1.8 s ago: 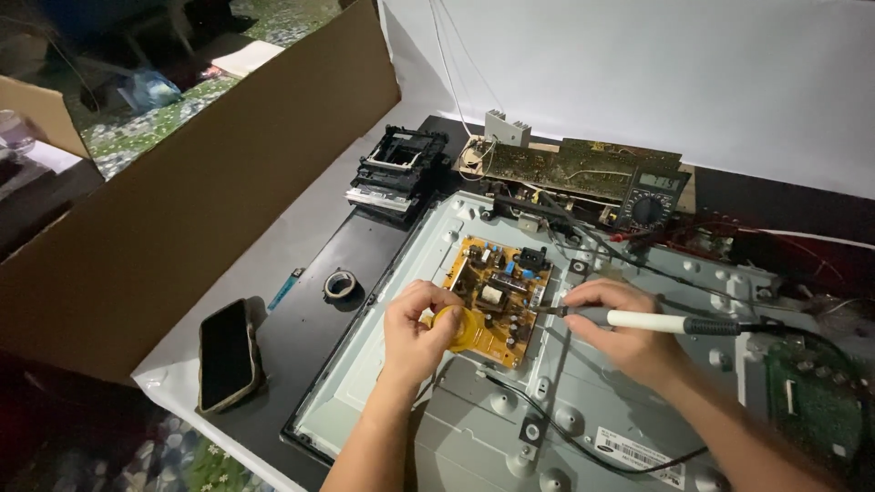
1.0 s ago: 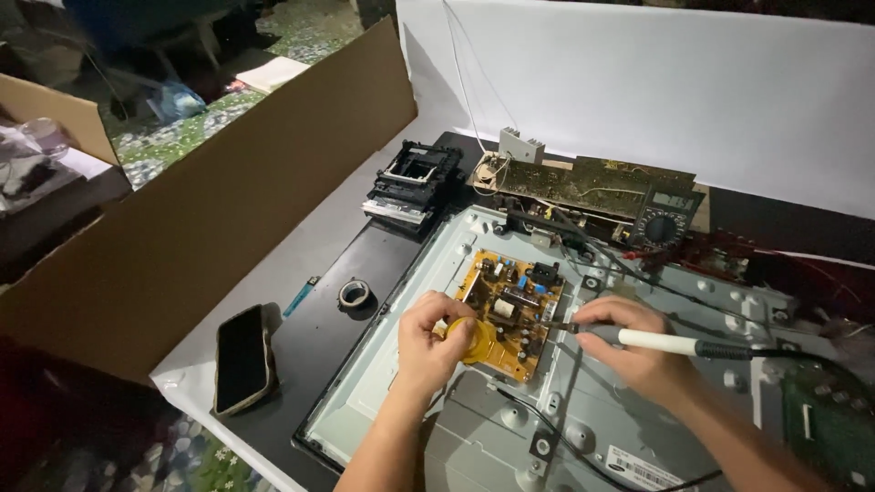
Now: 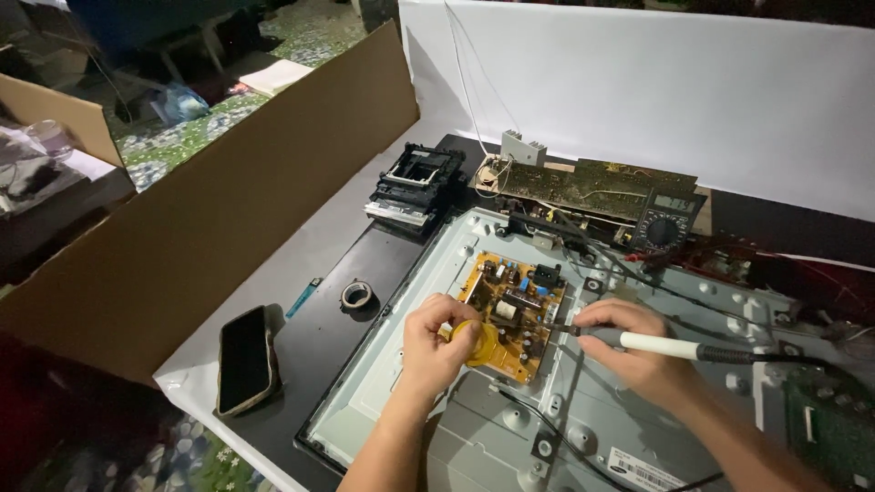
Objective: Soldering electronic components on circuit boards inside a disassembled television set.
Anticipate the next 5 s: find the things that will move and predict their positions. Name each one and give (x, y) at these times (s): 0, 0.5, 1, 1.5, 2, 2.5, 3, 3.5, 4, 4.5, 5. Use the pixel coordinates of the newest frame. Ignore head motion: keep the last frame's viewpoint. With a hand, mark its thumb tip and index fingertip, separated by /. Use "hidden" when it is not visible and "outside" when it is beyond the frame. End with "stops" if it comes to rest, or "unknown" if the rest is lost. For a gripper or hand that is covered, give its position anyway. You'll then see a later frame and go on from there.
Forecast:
yellow solder wire spool: (474, 343) (475, 343) (475, 342) (475, 342) (476, 343) (475, 343) (468, 337) (463, 330) stops
left hand: (472, 325)/(475, 327) (471, 327)/(476, 327) (472, 326)/(476, 328) (471, 327)/(475, 328) (473, 327)/(476, 327) (473, 328)/(477, 327) (470, 318)/(472, 317) (463, 310)/(466, 308) stops

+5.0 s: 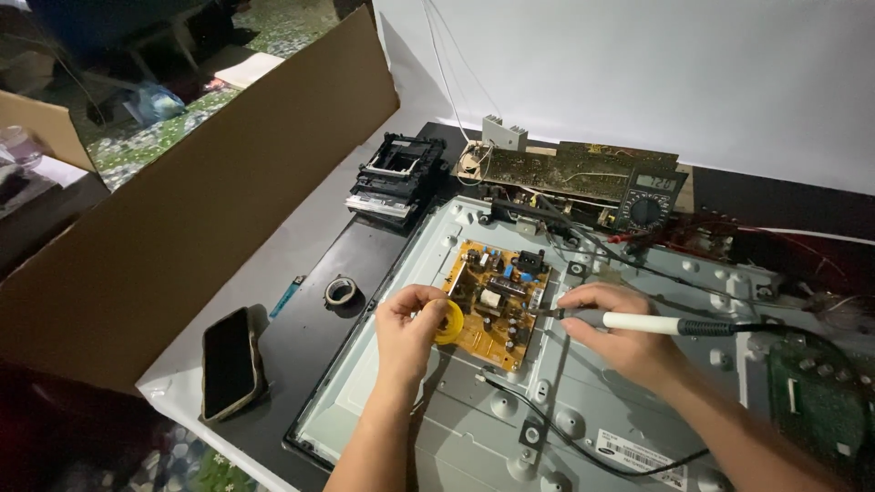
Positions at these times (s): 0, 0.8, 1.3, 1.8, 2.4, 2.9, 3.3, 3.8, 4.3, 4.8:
white-handled soldering iron: (629, 321) (647, 306) (647, 301) (631, 303) (623, 305) (622, 311) (621, 314) (621, 315) (660, 294) (645, 301)
yellow solder wire spool: (446, 323) (459, 304) (469, 276) (462, 278) (464, 281) (465, 281) (464, 280) (465, 281) (460, 279) (468, 281)
left hand: (445, 305)/(450, 298) (461, 283)/(466, 277) (470, 258)/(474, 256) (465, 261)/(467, 258) (467, 264)/(471, 261) (468, 264)/(471, 262) (468, 266)/(470, 262) (466, 266)/(470, 263) (463, 262)/(467, 259) (473, 264)/(474, 261)
right hand: (565, 320)/(563, 308) (581, 298)/(584, 285) (580, 295)/(584, 280) (576, 305)/(577, 284) (575, 304)/(574, 283) (572, 307)/(572, 284) (569, 311)/(570, 286) (571, 313)/(570, 287) (592, 286)/(592, 272) (584, 295)/(582, 277)

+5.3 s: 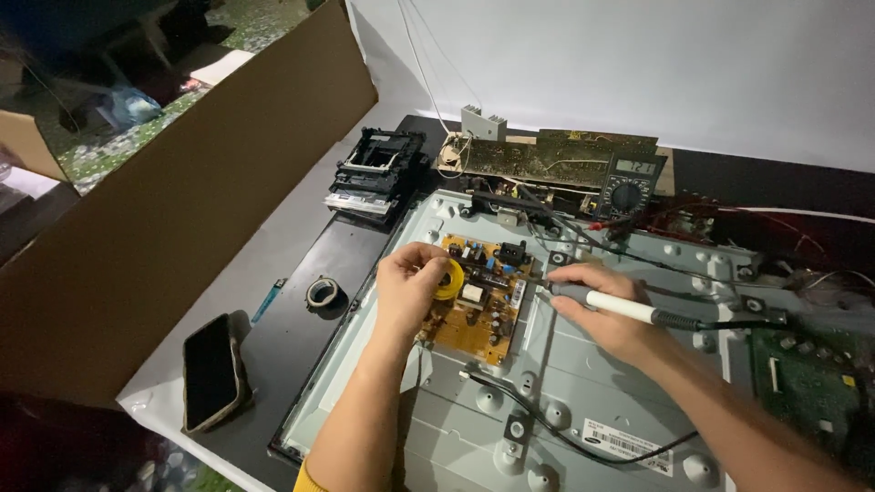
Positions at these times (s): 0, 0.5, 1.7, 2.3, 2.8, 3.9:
white-handled soldering iron: (608, 303) (608, 305) (608, 312) (629, 289) (618, 298) (598, 298)
yellow solder wire spool: (448, 279) (448, 278) (448, 280) (438, 275) (420, 273) (434, 275)
left hand: (449, 262)/(452, 258) (448, 263)/(451, 259) (448, 264)/(452, 261) (438, 259)/(441, 254) (423, 254)/(427, 251) (433, 260)/(439, 255)

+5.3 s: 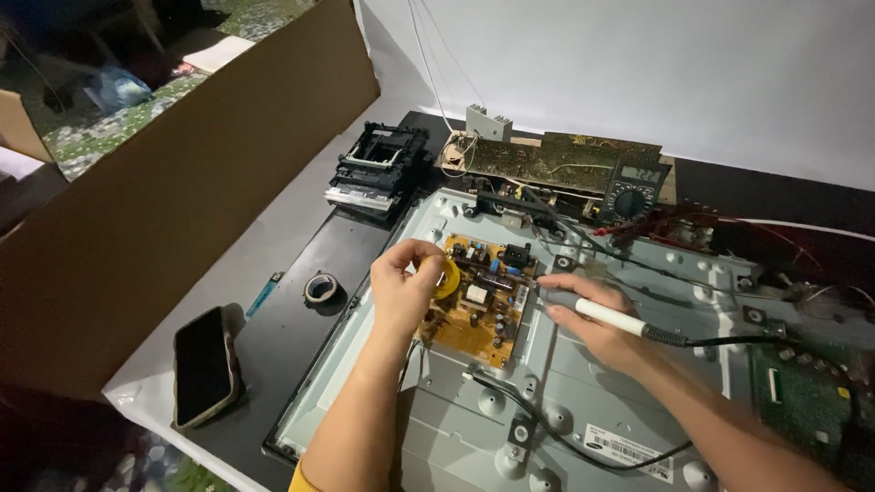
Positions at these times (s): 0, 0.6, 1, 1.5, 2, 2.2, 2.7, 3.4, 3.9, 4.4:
white-handled soldering iron: (597, 312) (616, 289) (616, 289) (662, 271) (660, 248) (587, 256) (576, 230) (574, 221) stops
yellow solder wire spool: (446, 277) (442, 279) (446, 282) (418, 269) (400, 262) (403, 261) (394, 263) (396, 264) (398, 265) (392, 261)
left hand: (435, 261)/(444, 256) (437, 261)/(444, 257) (438, 262)/(445, 257) (408, 253)/(415, 253) (388, 250)/(396, 251) stops
right hand: (554, 308)/(546, 284) (562, 288)/(556, 269) (563, 286)/(557, 268) (617, 270)/(603, 259) (601, 252)/(588, 240) (531, 266)/(530, 248) (525, 235)/(527, 236) (524, 227)/(530, 232) (527, 226)/(532, 234) (534, 222)/(533, 233)

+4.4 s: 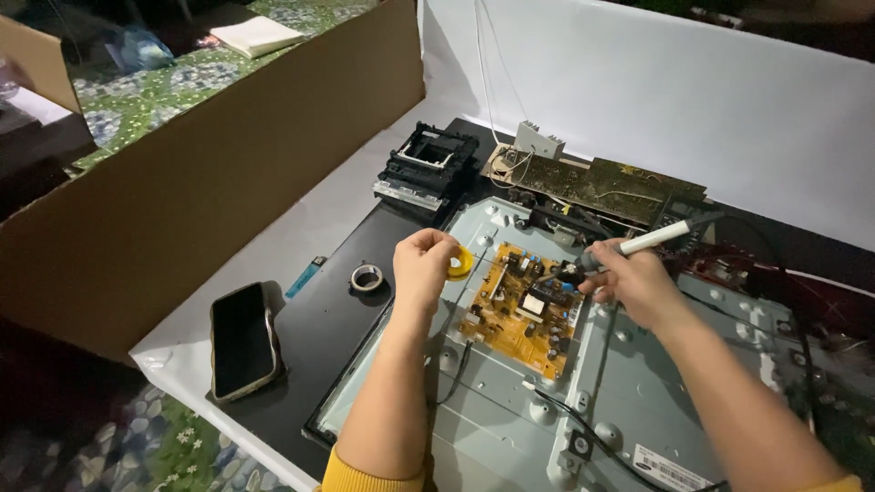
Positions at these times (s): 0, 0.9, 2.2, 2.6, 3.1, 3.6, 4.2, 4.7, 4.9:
white-handled soldering iron: (637, 243) (627, 218) (625, 217) (626, 221) (624, 227) (598, 239) (599, 250) stops
right hand: (595, 242)/(588, 253) (586, 227)/(591, 233) (586, 227)/(589, 232) (587, 228)/(590, 234) (573, 240)/(579, 237) (556, 252)/(562, 252) (554, 260)/(558, 258) stops

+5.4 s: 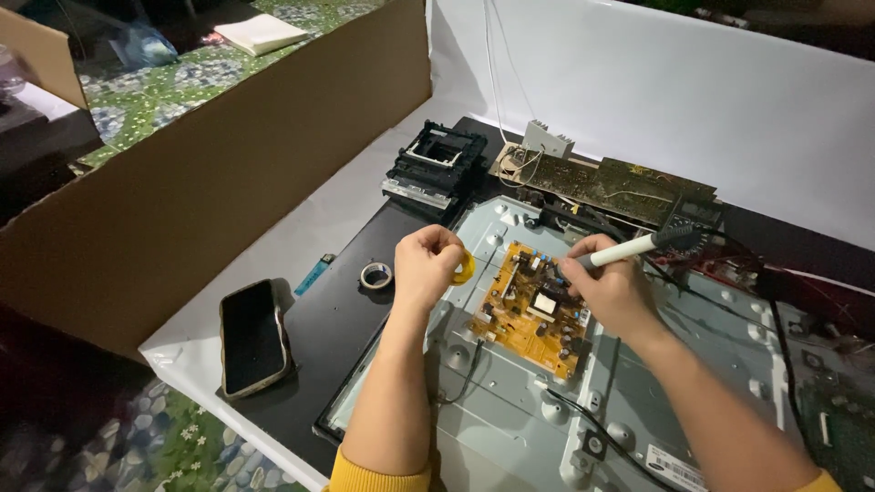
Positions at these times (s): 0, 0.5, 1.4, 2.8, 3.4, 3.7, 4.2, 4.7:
white-handled soldering iron: (610, 254) (608, 256) (596, 265) stops

